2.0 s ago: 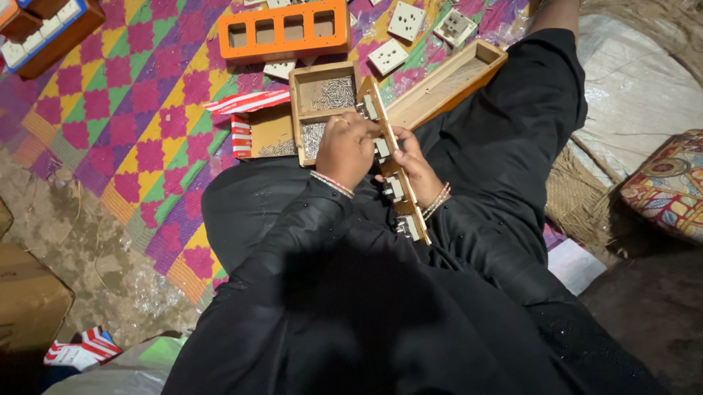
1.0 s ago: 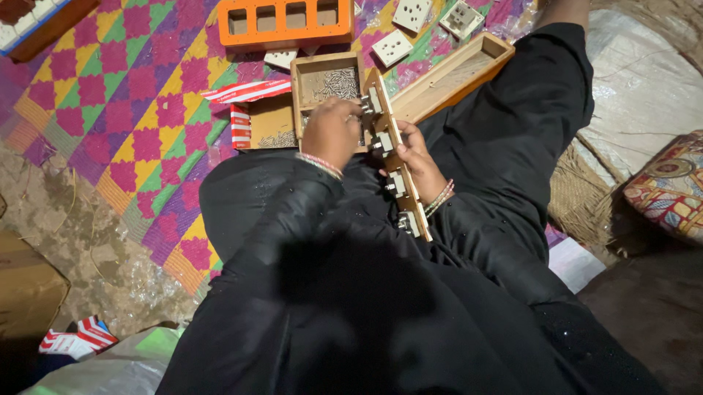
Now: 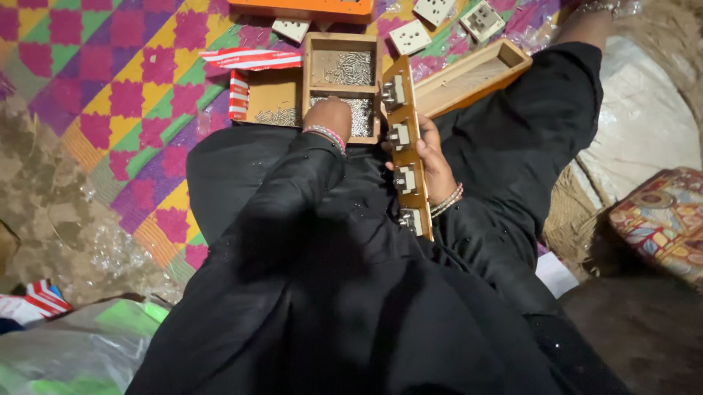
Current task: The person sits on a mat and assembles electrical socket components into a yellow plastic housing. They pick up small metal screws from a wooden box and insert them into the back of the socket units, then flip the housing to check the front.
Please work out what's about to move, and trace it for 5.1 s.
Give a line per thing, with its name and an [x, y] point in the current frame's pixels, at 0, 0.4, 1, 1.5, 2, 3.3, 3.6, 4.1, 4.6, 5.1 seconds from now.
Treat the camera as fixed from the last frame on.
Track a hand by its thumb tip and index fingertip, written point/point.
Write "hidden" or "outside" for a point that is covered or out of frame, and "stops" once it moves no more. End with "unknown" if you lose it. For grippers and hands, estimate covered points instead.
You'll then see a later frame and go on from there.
left hand: [339, 116]/[340, 116] [343, 116]/[346, 112] [381, 121]/[380, 120] [385, 123]/[384, 123] [387, 120]/[387, 120] [384, 120]/[385, 116] [378, 123]/[385, 116] [355, 114]/[359, 114] [356, 109]/[357, 110] [347, 112]/[348, 116]
right hand: [420, 142]/[413, 116] [426, 137]/[416, 110] [423, 131]/[408, 102] [421, 132]/[408, 106] [421, 133]/[408, 106] [427, 133]/[411, 106] stops

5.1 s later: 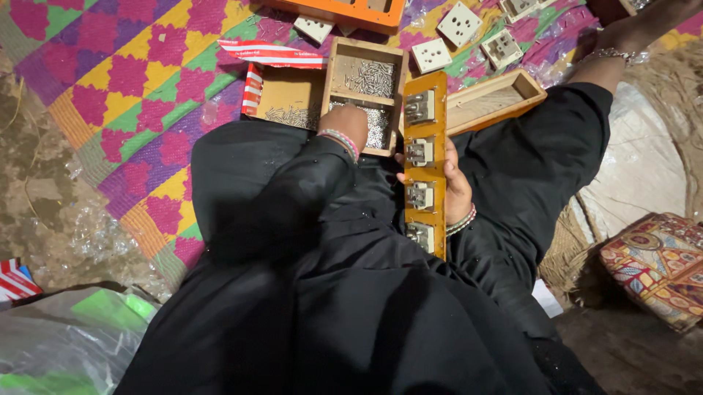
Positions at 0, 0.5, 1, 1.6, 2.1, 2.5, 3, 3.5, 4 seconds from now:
left hand: [357, 120]/[355, 124] [405, 139]/[405, 139] [407, 135]/[406, 137] [405, 136]/[404, 139] [402, 134]/[399, 133] [398, 139]/[406, 137] [394, 137]/[407, 141] [392, 136]/[405, 138] [387, 138]/[399, 136]

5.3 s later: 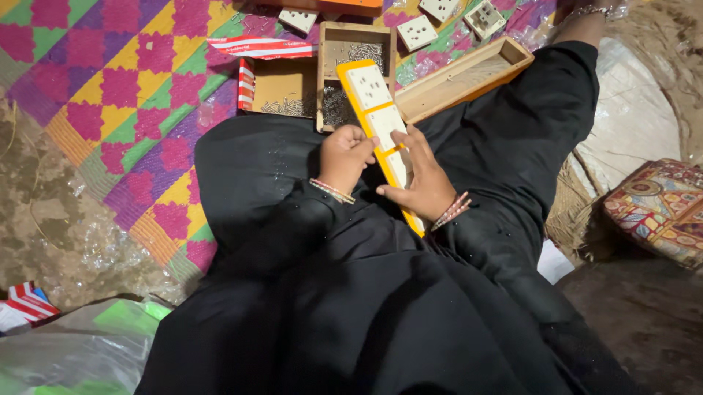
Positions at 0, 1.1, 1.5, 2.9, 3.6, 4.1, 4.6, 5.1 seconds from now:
yellow socket panel with white modules: [387, 145] [409, 129] [420, 125] [400, 132] [404, 124] [417, 129] stops
left hand: [375, 140]/[370, 143] [387, 123]/[389, 121] [361, 125]/[360, 121] [401, 159]/[391, 157] [359, 146]/[357, 144] [359, 128]/[358, 129] [354, 75]/[359, 62] [267, 83]/[260, 87]
right hand: [382, 192]/[396, 136] [413, 174]/[415, 137] [436, 154]/[428, 125] [392, 181]/[402, 136] [392, 178]/[417, 141] [396, 174]/[429, 136] stops

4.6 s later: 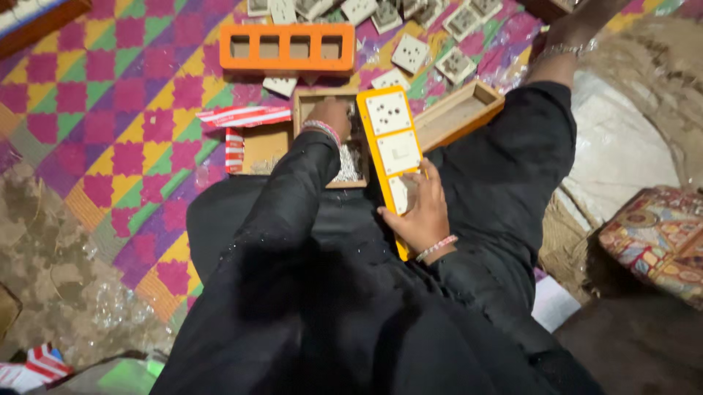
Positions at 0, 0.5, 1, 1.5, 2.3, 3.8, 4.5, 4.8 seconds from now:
yellow socket panel with white modules: [397, 170] [396, 168] [396, 173] [393, 176] [387, 175] [386, 172] [410, 166] [403, 171]
left hand: [343, 118]/[348, 106] [267, 131]/[261, 135] [290, 164]/[287, 159] [285, 134]/[283, 133] [374, 174]/[373, 172] [375, 185]/[371, 180] [341, 165]/[340, 162] [349, 157]/[350, 155]
right hand: [383, 210]/[409, 173] [381, 212]/[405, 176] [382, 214]/[406, 177] [381, 213]/[405, 179] [380, 220]/[389, 186] [378, 217]/[388, 178] [410, 192]/[416, 157] [410, 190]/[409, 161]

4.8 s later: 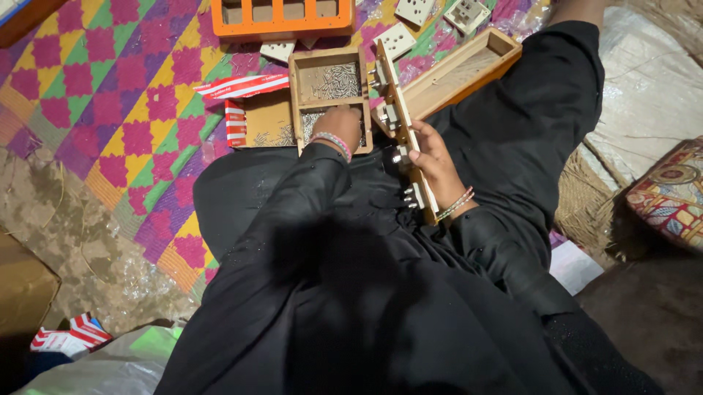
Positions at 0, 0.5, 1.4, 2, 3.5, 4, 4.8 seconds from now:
left hand: [352, 124]/[353, 123] [350, 126]/[344, 118] [354, 124]/[357, 122] [359, 111]/[356, 111] [393, 118]/[394, 114] [395, 124]/[395, 119] [385, 129]/[393, 120]

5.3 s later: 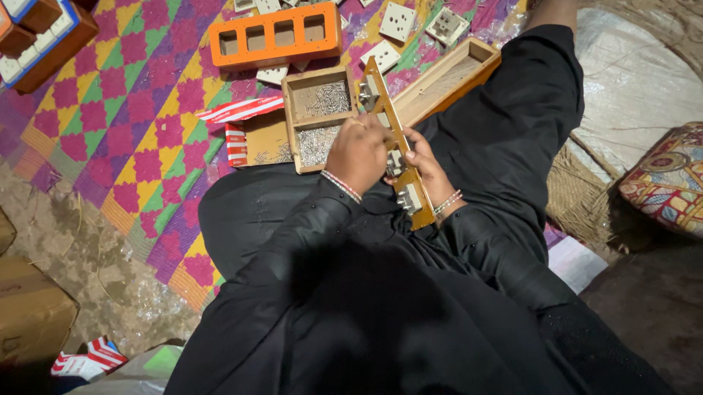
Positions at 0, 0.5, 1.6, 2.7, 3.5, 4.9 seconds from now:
left hand: [380, 140]/[388, 135] [379, 141]/[387, 135] [382, 138]/[382, 136] [375, 140]/[384, 136] [337, 150]/[338, 147] [377, 150]/[375, 150]

